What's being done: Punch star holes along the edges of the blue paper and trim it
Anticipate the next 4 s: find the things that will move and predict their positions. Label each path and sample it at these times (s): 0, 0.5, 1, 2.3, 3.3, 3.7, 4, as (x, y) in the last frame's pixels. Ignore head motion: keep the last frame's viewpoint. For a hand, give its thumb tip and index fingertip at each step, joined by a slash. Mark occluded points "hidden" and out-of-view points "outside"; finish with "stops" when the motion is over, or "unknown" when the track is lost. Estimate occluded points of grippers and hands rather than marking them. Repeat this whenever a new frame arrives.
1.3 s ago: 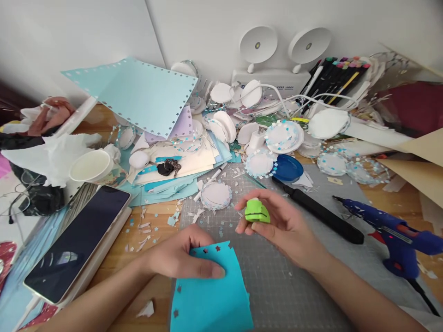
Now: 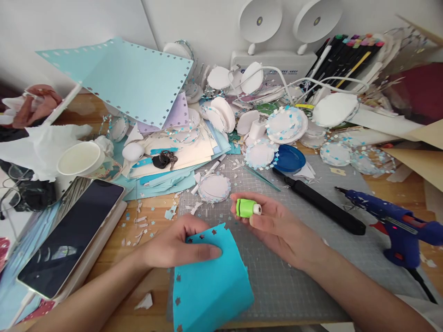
bright blue paper sheet with star holes: (211, 279) (218, 277) (217, 276) (222, 289) (221, 295) (217, 286) (214, 286)
small green craft punch: (247, 208) (250, 210) (246, 226) (233, 238) (229, 239) (231, 236) (231, 233)
left hand: (221, 252)/(194, 260) (224, 243)/(202, 256) (222, 239)/(208, 251) (221, 244)/(195, 248) (235, 269)/(215, 248) (218, 236)/(213, 243) (218, 238)/(206, 251)
right hand: (251, 217)/(236, 197) (257, 218)/(240, 203) (238, 247)/(236, 228) (221, 256)/(225, 242) (219, 255)/(220, 244) (220, 258)/(220, 235) (223, 255)/(224, 233)

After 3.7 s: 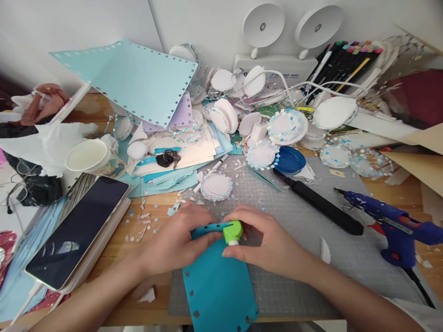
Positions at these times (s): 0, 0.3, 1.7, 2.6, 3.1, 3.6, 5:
bright blue paper sheet with star holes: (219, 280) (216, 280) (222, 275) (223, 276) (223, 277) (227, 283) (219, 263)
small green craft punch: (233, 232) (233, 230) (234, 231) (232, 229) (233, 230) (230, 232) (249, 205)
left hand: (220, 233)/(216, 239) (221, 234)/(208, 247) (220, 228)/(207, 239) (218, 225)/(204, 241) (218, 226)/(208, 241) (234, 254)/(215, 245) (214, 217)/(210, 232)
right hand: (223, 253)/(222, 231) (225, 251)/(226, 230) (226, 249)/(229, 235) (226, 248)/(226, 231) (222, 248)/(232, 235) (225, 243)/(231, 241) (248, 206)/(240, 204)

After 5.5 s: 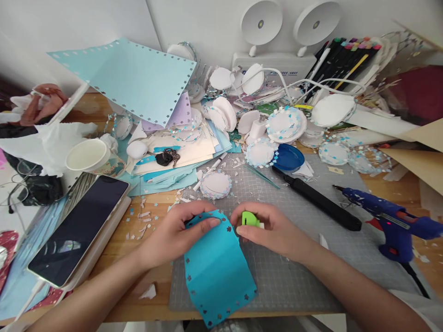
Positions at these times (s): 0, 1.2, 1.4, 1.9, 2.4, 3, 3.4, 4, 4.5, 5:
bright blue paper sheet with star holes: (217, 267) (213, 264) (215, 223) (212, 229) (214, 238) (216, 239) (215, 237) (216, 238) (215, 236) (216, 241)
small green craft punch: (251, 220) (254, 230) (264, 213) (254, 202) (248, 214) (247, 219) (247, 219) (244, 218) (243, 215) (241, 214)
left hand: (217, 221)/(220, 224) (216, 224)/(217, 210) (200, 212)/(218, 203) (217, 215)/(217, 201) (219, 223)/(221, 220) (222, 229)/(225, 226) (219, 227)/(223, 215) (220, 226)/(225, 215) (220, 225)/(225, 215) (221, 224)/(224, 223)
right hand: (236, 231)/(234, 231) (233, 231)/(244, 238) (240, 213)/(251, 225) (245, 211)/(240, 189) (234, 228)/(239, 193) (235, 230)/(236, 202) (238, 240)/(240, 217) (239, 227)/(242, 226) (237, 234)/(235, 206) (233, 232)/(237, 213)

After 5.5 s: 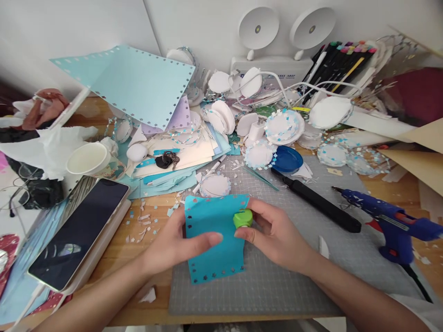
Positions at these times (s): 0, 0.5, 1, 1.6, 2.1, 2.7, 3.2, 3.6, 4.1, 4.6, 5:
bright blue paper sheet with star holes: (215, 235) (211, 245) (209, 247) (204, 230) (204, 235) (211, 243) (207, 236) (206, 241) (208, 244) (209, 226) (214, 233)
small green craft punch: (243, 219) (234, 229) (235, 224) (250, 200) (248, 213) (241, 215) (242, 216) (234, 226) (234, 226) (238, 220) (234, 226)
left hand: (222, 235)/(223, 212) (235, 251)/(234, 216) (222, 223)/(225, 219) (208, 203)/(206, 196) (213, 211)/(211, 201) (218, 215)/(217, 207) (214, 218)/(211, 216) (216, 218)/(213, 213) (217, 220)/(214, 214) (223, 230)/(223, 209) (236, 246)/(232, 211)
right hand: (231, 231)/(231, 221) (227, 236)/(230, 235) (226, 237)/(226, 223) (248, 199)/(239, 194) (254, 226)/(234, 212) (237, 221)/(228, 209) (238, 215)/(235, 211) (229, 243)/(232, 220) (229, 248)/(228, 223) (230, 235)/(231, 219) (223, 238)/(226, 231)

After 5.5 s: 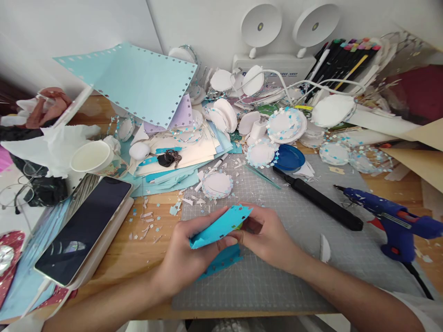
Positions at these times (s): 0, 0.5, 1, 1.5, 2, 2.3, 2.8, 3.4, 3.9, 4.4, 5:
bright blue paper sheet with star holes: (219, 233) (213, 226) (212, 241) (213, 242) (216, 245) (214, 242) (203, 237) (214, 238) (209, 227) (208, 223) (213, 234)
small green craft punch: (237, 228) (242, 210) (256, 214) (259, 216) (267, 206) (261, 206) (265, 204) (264, 215) (257, 221) (248, 205) (243, 215)
left hand: (236, 238)/(234, 210) (212, 203)/(216, 202) (217, 209)/(220, 205) (219, 209)/(220, 208) (219, 209)/(219, 204) (221, 214)/(219, 202) (208, 206)/(210, 197) (220, 215)/(220, 203) (222, 216)/(216, 202) (217, 210)/(212, 196) (218, 218)/(219, 215)
right hand: (225, 233)/(228, 229) (241, 215)/(232, 203) (238, 216)/(235, 218) (238, 217)/(238, 221) (247, 206)/(248, 210) (241, 206)/(239, 202) (262, 194)/(252, 200) (243, 214)/(244, 222) (238, 228)/(241, 225) (243, 218)/(238, 202) (234, 228)/(232, 208)

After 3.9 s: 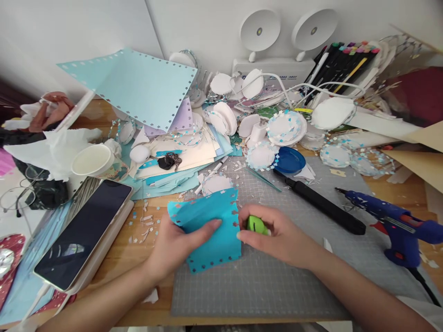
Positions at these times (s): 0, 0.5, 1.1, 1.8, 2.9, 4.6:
bright blue paper sheet with star holes: (209, 231) (207, 227) (213, 238) (207, 227) (209, 227) (208, 212)
small green craft punch: (258, 225) (248, 208) (243, 218) (240, 221) (238, 227) (248, 227)
left hand: (221, 220)/(216, 205) (217, 214)/(212, 199) (218, 221)/(219, 219) (219, 220)/(218, 215) (232, 246)/(228, 214) (179, 197)/(206, 224)
right hand: (238, 232)/(241, 229) (243, 222)/(238, 206) (234, 232)/(232, 212) (235, 240)/(231, 217) (229, 241)/(229, 220) (238, 249)/(238, 219)

